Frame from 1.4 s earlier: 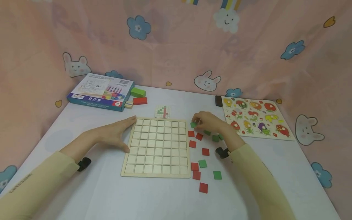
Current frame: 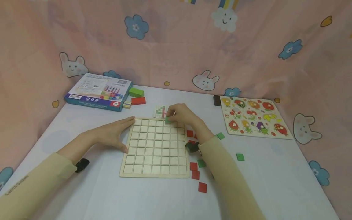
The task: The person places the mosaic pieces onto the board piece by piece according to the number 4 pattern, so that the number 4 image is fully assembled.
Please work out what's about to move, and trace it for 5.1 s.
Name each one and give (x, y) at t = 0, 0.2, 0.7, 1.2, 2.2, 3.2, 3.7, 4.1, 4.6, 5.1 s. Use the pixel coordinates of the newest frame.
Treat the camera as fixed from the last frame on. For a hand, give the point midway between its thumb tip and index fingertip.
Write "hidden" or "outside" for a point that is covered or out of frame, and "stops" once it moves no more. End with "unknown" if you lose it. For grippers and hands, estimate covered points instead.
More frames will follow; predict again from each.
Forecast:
green square mosaic tile: (207, 131) (207, 131) (207, 131) (207, 131) (207, 131) (193, 120) (170, 119) (160, 125) (159, 129) (159, 129)
right hand: (168, 119) (167, 120) (167, 122) (178, 117) (208, 130) (193, 120) (171, 117) (161, 123) (159, 128) (159, 127)

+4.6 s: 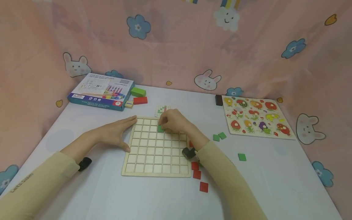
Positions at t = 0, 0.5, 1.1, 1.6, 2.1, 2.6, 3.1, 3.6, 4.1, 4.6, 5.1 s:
green square mosaic tile: (216, 137) (216, 137) (216, 137) (216, 137) (216, 137) (214, 136) (187, 123) (159, 125) (152, 132) stops
right hand: (161, 127) (161, 126) (196, 117) (216, 130) (217, 138) (216, 135) (187, 122) (160, 124) (153, 131) (152, 133) (155, 128)

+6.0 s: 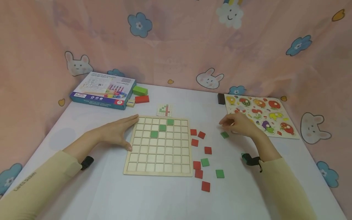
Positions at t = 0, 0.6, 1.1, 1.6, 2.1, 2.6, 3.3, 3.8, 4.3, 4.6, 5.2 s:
green square mosaic tile: (224, 134) (224, 135) (223, 134) (205, 126) (176, 122) (148, 133) (144, 141) stops
right hand: (222, 126) (225, 135) (223, 134) (206, 126) (175, 120) (149, 130) (144, 139) (145, 139) (155, 128) (181, 121) (229, 141)

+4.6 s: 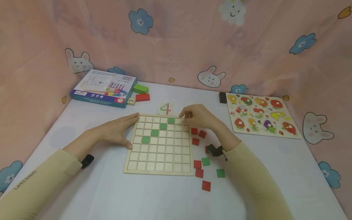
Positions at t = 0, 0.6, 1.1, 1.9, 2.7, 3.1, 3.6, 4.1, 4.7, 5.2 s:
green square mosaic tile: (247, 156) (247, 156) (247, 156) (237, 149) (176, 124) (153, 133) (143, 146) stops
right hand: (182, 120) (230, 141) (246, 154) (238, 150) (176, 124) (154, 132) (143, 144) (144, 146) (144, 144) (176, 132)

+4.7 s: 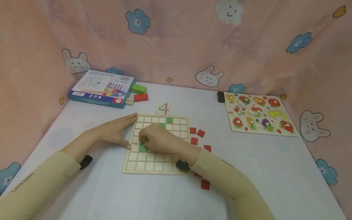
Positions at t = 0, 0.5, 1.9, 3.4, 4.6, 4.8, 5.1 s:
green square mosaic tile: (204, 161) (204, 161) (203, 160) (153, 140) (152, 148) stops
right hand: (143, 144) (175, 132) (204, 160) (153, 140) (153, 143) (165, 140) (190, 146)

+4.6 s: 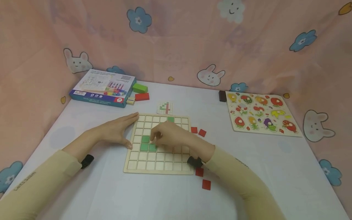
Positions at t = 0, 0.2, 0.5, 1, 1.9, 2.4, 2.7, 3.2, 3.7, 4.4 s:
green square mosaic tile: (221, 172) (221, 172) (221, 172) (221, 172) (209, 159) (181, 137) (172, 134) (162, 141) (161, 146) (161, 148)
right hand: (154, 143) (166, 140) (190, 146) (218, 170) (207, 157) (181, 135) (171, 132) (161, 139) (161, 144) (160, 141)

